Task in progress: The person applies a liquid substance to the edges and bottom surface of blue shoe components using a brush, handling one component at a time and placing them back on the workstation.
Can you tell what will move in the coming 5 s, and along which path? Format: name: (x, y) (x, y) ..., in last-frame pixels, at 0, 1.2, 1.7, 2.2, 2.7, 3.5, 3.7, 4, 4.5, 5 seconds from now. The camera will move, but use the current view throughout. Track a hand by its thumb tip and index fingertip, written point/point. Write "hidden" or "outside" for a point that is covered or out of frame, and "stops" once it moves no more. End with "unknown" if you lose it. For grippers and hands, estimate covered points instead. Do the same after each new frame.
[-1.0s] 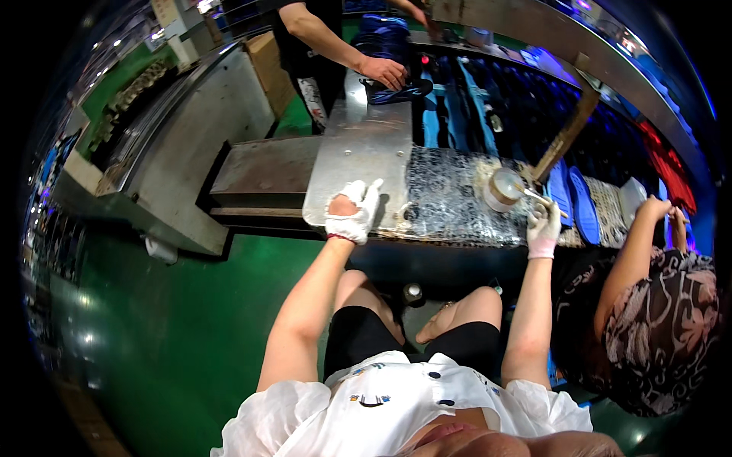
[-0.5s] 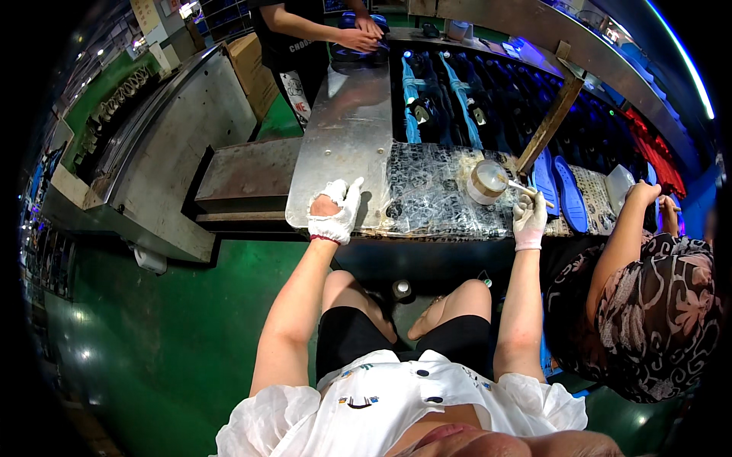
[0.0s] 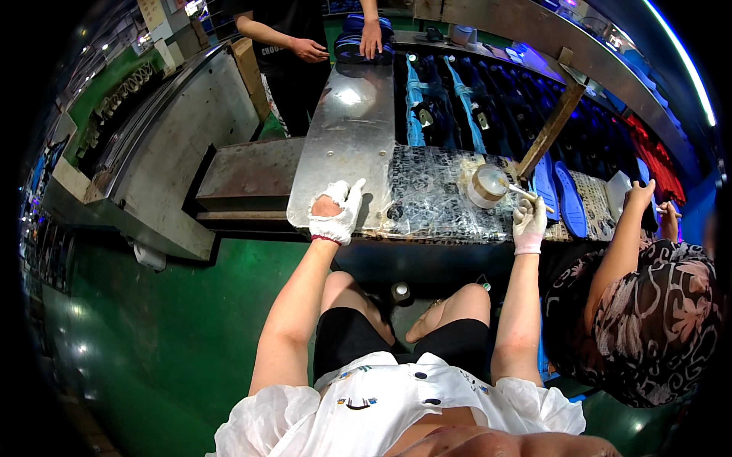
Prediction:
wooden-handled brush: (528, 197) (528, 196) (525, 192) (530, 201) (501, 286) (478, 297) (470, 298) (475, 302) (509, 293) (477, 295)
blue shoe sole: hidden (371, 130) (380, 161) (376, 208) (361, 201) (378, 209) (382, 208) (389, 208) (438, 208) (575, 193)
left hand: (361, 187)/(347, 200) (382, 181)/(375, 151) (374, 210)/(373, 201) (360, 226)/(360, 226) (389, 240)/(371, 234) (415, 258)/(384, 245) (416, 259)/(387, 246) (424, 260)/(396, 246) (449, 250)/(432, 239) (575, 219)/(566, 217)
right hand: (541, 198)/(530, 192) (542, 197)/(531, 193) (540, 195)/(530, 190) (534, 206)/(535, 197) (510, 286)/(507, 276) (473, 291)/(477, 288) (468, 294)/(470, 292) (475, 297)/(478, 296) (513, 295)/(510, 290) (484, 293)/(481, 293)

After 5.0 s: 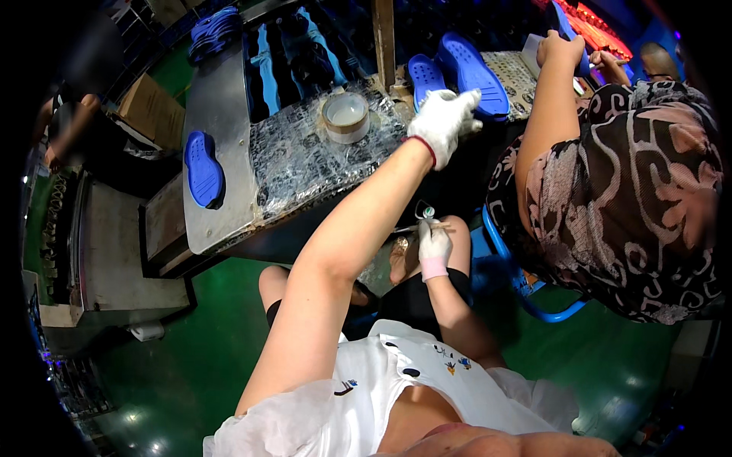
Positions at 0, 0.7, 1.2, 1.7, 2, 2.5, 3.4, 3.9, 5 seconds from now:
wooden-handled brush: (419, 227) (411, 226) (409, 231) (354, 257) (362, 269) (360, 275) (366, 229) (360, 236) hidden
blue shoe sole: (204, 169) (209, 173) (162, 212) (208, 241) (216, 243) (216, 237) (229, 248) (241, 245) (416, 179)
left hand: (479, 105)/(470, 107) (197, 191)/(196, 205) (182, 227)/(185, 224) (279, 241)/(257, 236) (289, 245)/(264, 235) (284, 241)/(254, 233) (303, 256)/(275, 244) (316, 268)/(288, 244) (424, 219)/(417, 205)
right hand: (423, 223)/(423, 223) (413, 220)/(414, 222) (412, 222)/(409, 225) (357, 260)/(350, 248) (361, 268)/(353, 261) (359, 271)/(351, 269) (362, 242)/(358, 223) (353, 259)/(350, 237) (373, 276)/(368, 260)

